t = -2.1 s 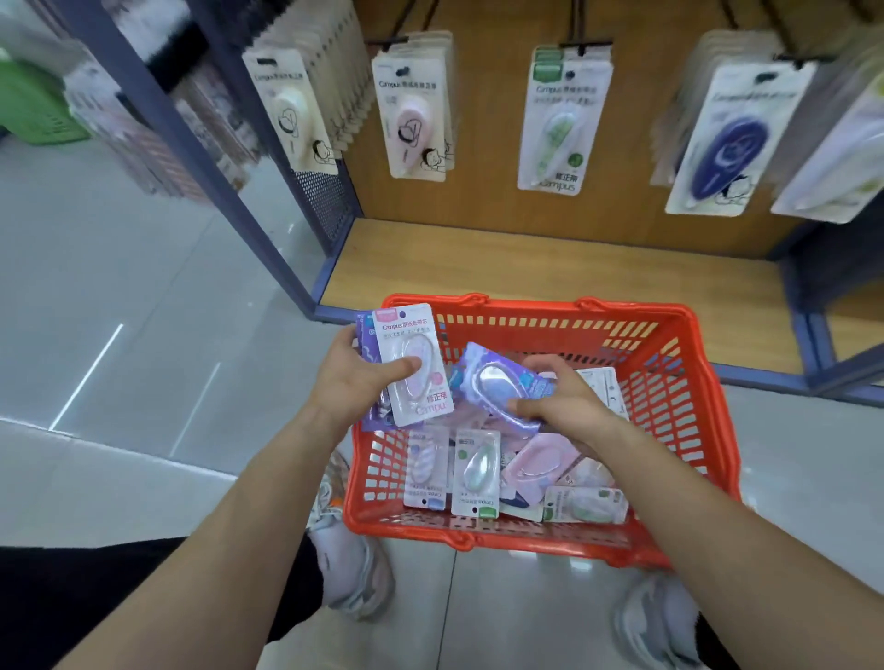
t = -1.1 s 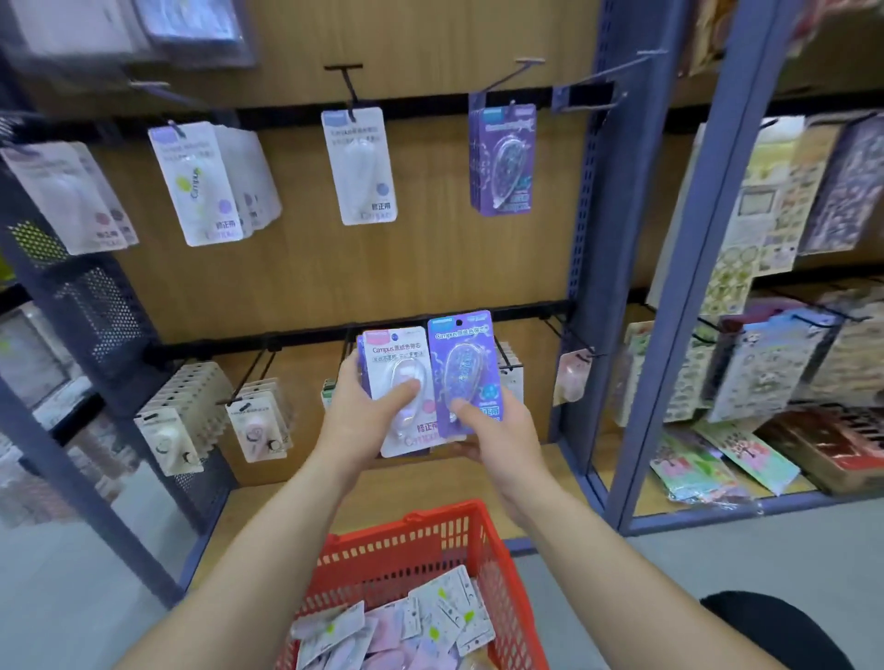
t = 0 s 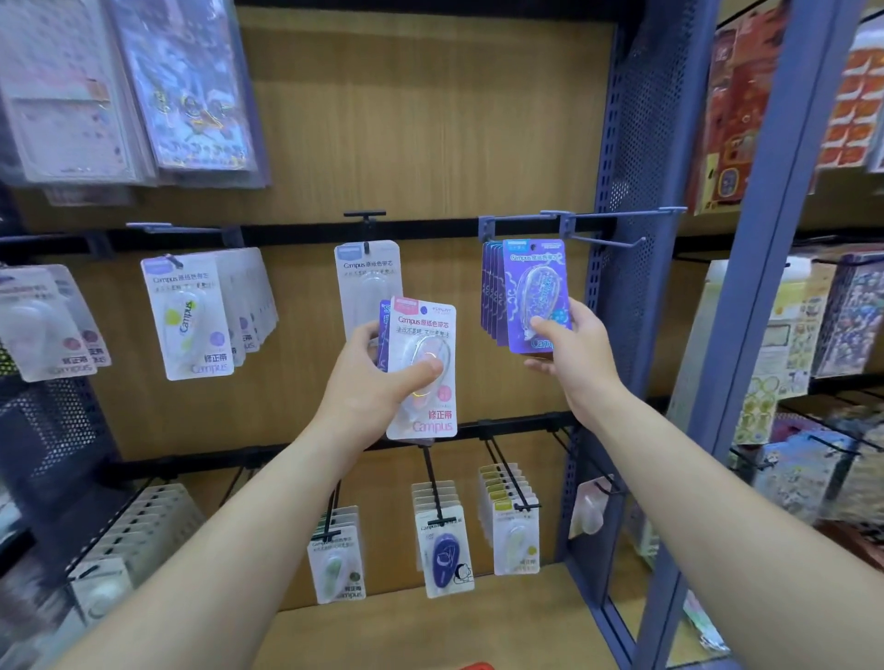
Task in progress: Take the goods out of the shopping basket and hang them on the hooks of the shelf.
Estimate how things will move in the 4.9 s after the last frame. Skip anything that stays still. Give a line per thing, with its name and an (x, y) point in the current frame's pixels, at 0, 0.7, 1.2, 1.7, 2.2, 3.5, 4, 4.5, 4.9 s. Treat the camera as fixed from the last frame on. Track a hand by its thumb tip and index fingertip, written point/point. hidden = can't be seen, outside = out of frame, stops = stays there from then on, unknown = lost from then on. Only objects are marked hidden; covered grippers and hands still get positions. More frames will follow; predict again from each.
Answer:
white and pink Campus correction tape pack: (421, 369) (418, 378) (415, 398) (326, 400) (109, 413) (8, 332) (8, 332) hidden hidden
purple correction tape pack: (384, 336) (379, 345) (371, 374) (252, 436) outside (85, 506) (507, 388) (589, 401) (576, 391)
purple correction tape pack: hidden hidden hidden hidden hidden (12, 505) (407, 397) (503, 368) (499, 386)
left hand: (438, 358)/(402, 323) (433, 371)/(399, 336) (425, 385)/(395, 362) (267, 433)/(249, 404) outside (79, 511)/(71, 478) (411, 402)/(392, 376) (512, 369)/(478, 325) (507, 379)/(461, 345)
right hand: (533, 313)/(544, 300) (512, 340)/(548, 322) (416, 418)/(431, 401) (319, 419)/(343, 407) (105, 432)/(145, 405) (112, 502)/(134, 496) (515, 386)/(522, 384) (596, 400)/(600, 406) (584, 381)/(584, 380)

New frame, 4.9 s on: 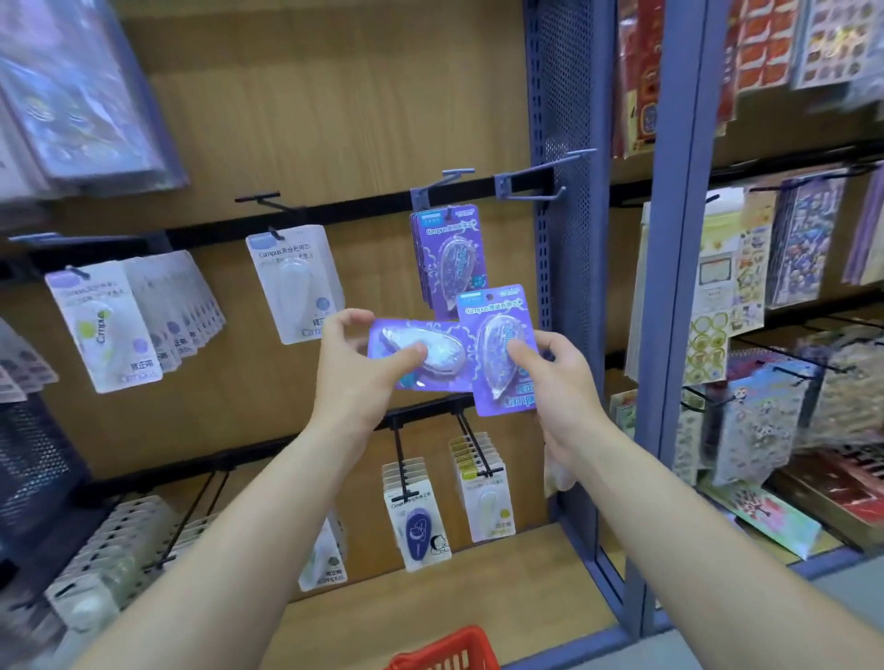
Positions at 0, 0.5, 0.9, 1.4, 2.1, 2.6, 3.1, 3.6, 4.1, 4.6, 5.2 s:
purple correction tape pack: (500, 349) (521, 297) (525, 299) (504, 284) (457, 259) (463, 263) (448, 260) (456, 270) stops
purple correction tape pack: (421, 355) (431, 295) (446, 251) (440, 258) hidden hidden hidden hidden hidden hidden hidden
left hand: (427, 347)/(379, 319) (432, 296)/(407, 285) (447, 248)/(421, 242) (443, 256)/(419, 256) (381, 289)/(378, 277) (379, 311)/(374, 294) (372, 324)/(368, 304) (332, 654)/(327, 621) outside outside outside
right hand: (509, 339)/(511, 338) (532, 285)/(536, 288) (535, 286)/(538, 286) (516, 272)/(520, 272) (467, 253)/(473, 251) (476, 251)/(481, 252) (452, 269)/(464, 269) (401, 623)/(423, 590) outside outside outside

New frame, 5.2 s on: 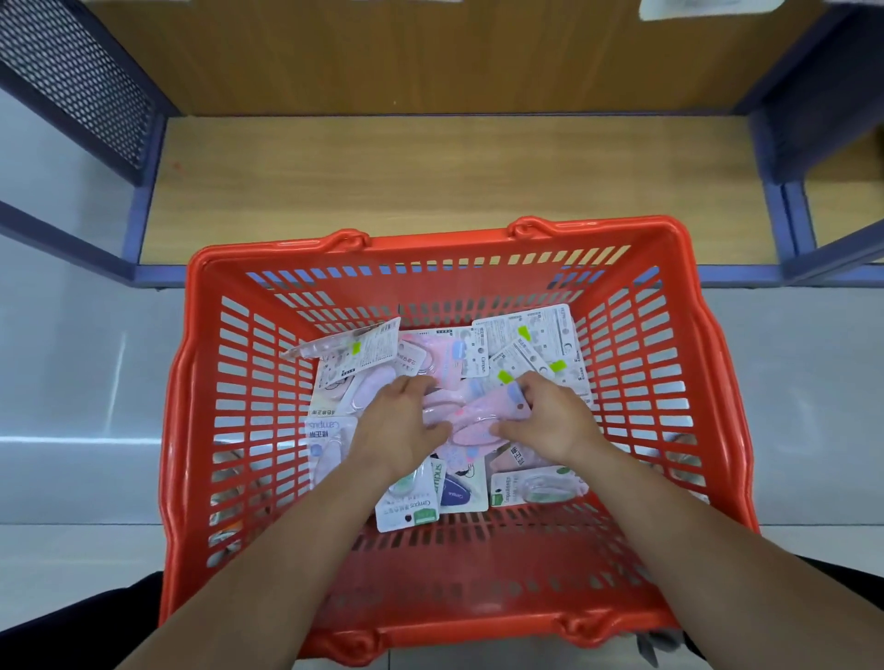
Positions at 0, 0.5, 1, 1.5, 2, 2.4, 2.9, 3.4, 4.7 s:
pink correction tape pack: (442, 356) (442, 356) (438, 361) (452, 357) (569, 402) hidden hidden hidden hidden
pink correction tape pack: (486, 416) (472, 419) (369, 388) (360, 381) (408, 336) hidden hidden hidden hidden
pink correction tape pack: (442, 410) (441, 404) (336, 370) (325, 359) (342, 226) hidden hidden hidden hidden
left hand: (447, 421)/(433, 381) (465, 447)/(437, 392) (376, 415)/(352, 390) (375, 406)/(354, 370) (442, 400)/(410, 230) unknown
right hand: (491, 427)/(518, 402) (477, 425)/(475, 402) (452, 366)/(466, 348) (484, 349)/(483, 342) (564, 222)/(617, 252) unknown

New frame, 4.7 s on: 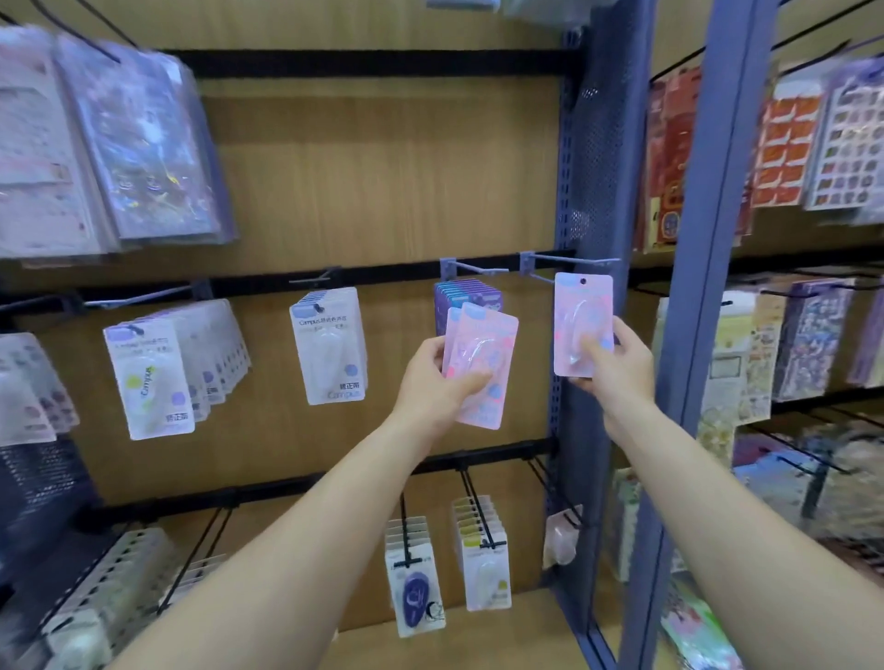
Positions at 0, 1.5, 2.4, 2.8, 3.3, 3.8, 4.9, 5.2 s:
pink correction tape pack: (583, 325) (552, 335) hidden hidden hidden hidden hidden hidden
pink correction tape pack: (483, 365) (581, 332) (598, 320) hidden hidden hidden hidden hidden
pink correction tape pack: (452, 343) (519, 356) (572, 328) (583, 328) hidden hidden hidden hidden
left hand: (488, 367)/(462, 338) (517, 352)/(500, 335) (568, 324)/(553, 311) (483, 525)/(477, 491) outside outside outside outside
right hand: (585, 333)/(581, 319) (599, 328)/(599, 320) (592, 380)/(601, 369) (521, 502)/(530, 482) outside outside outside outside

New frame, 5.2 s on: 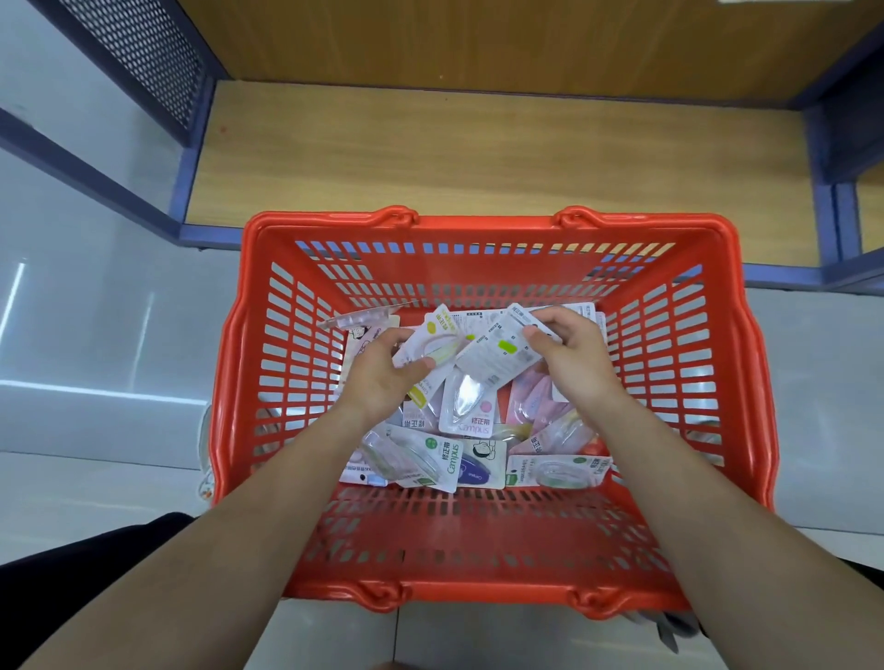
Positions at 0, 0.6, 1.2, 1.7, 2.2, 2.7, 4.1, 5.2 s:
white and yellow correction tape pack: (432, 352) (400, 344) (440, 328) (555, 321) (550, 322) (469, 313) (398, 314) hidden
white cartoon correction tape pack: (503, 348) (431, 341) (483, 369) (556, 379) (550, 383) (488, 363) (439, 360) hidden
white and pink Campus correction tape pack: (468, 403) (468, 403) (468, 403) (485, 389) (490, 376) (447, 368) (402, 370) hidden
left hand: (431, 357)/(424, 341) (443, 351)/(440, 341) (433, 342)/(423, 330) (491, 397)/(459, 377) (483, 375)/(468, 357) (461, 378)/(441, 350) (413, 376)/(404, 354) (593, 385)/(468, 158)
right hand: (528, 328)/(519, 328) (455, 370)/(447, 338) (475, 378)/(488, 355) (544, 370)/(566, 357) (539, 365)/(556, 352) (475, 349)/(463, 360) (544, 360)/(522, 343) unknown

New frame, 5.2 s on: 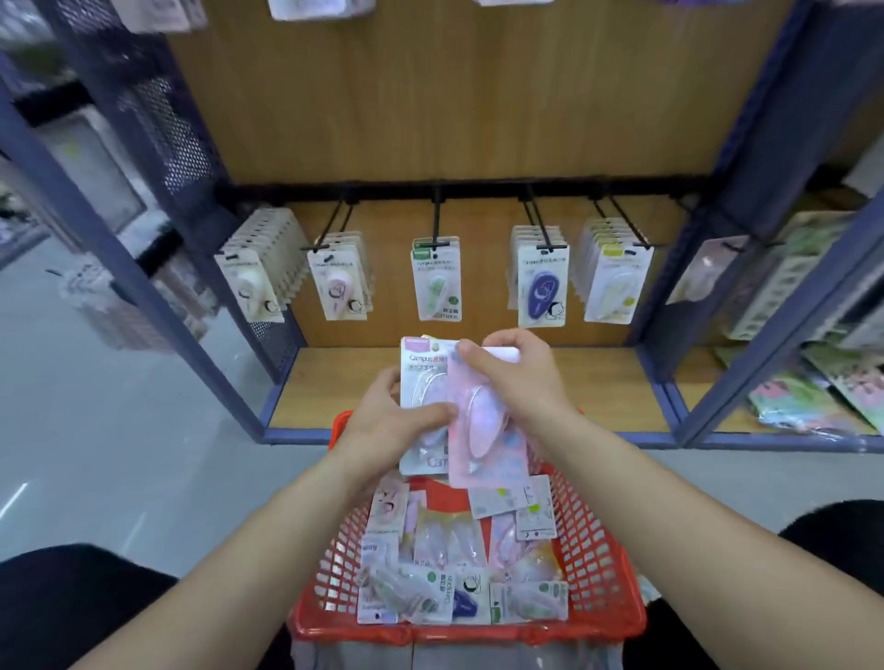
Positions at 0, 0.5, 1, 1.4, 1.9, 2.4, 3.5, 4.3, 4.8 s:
white and yellow correction tape pack: hidden hidden (655, 15) outside outside outside (37, 19) outside outside
white cartoon correction tape pack: hidden hidden (718, 119) outside outside outside (128, 68) (21, 42) (22, 65)
white and pink Campus correction tape pack: (427, 401) (449, 348) (708, 103) outside outside outside outside outside outside
pink correction tape pack: (486, 417) (536, 335) outside outside outside outside hidden hidden hidden
left hand: (456, 415)/(431, 378) (487, 353)/(436, 314) (697, 134)/(634, 91) (768, 7)/outside outside (722, 3)/outside (106, 59)/(92, 29) outside outside
right hand: (460, 344)/(480, 345) (523, 333)/(539, 297) (837, 85)/(834, 89) outside outside (724, 7)/outside outside outside outside

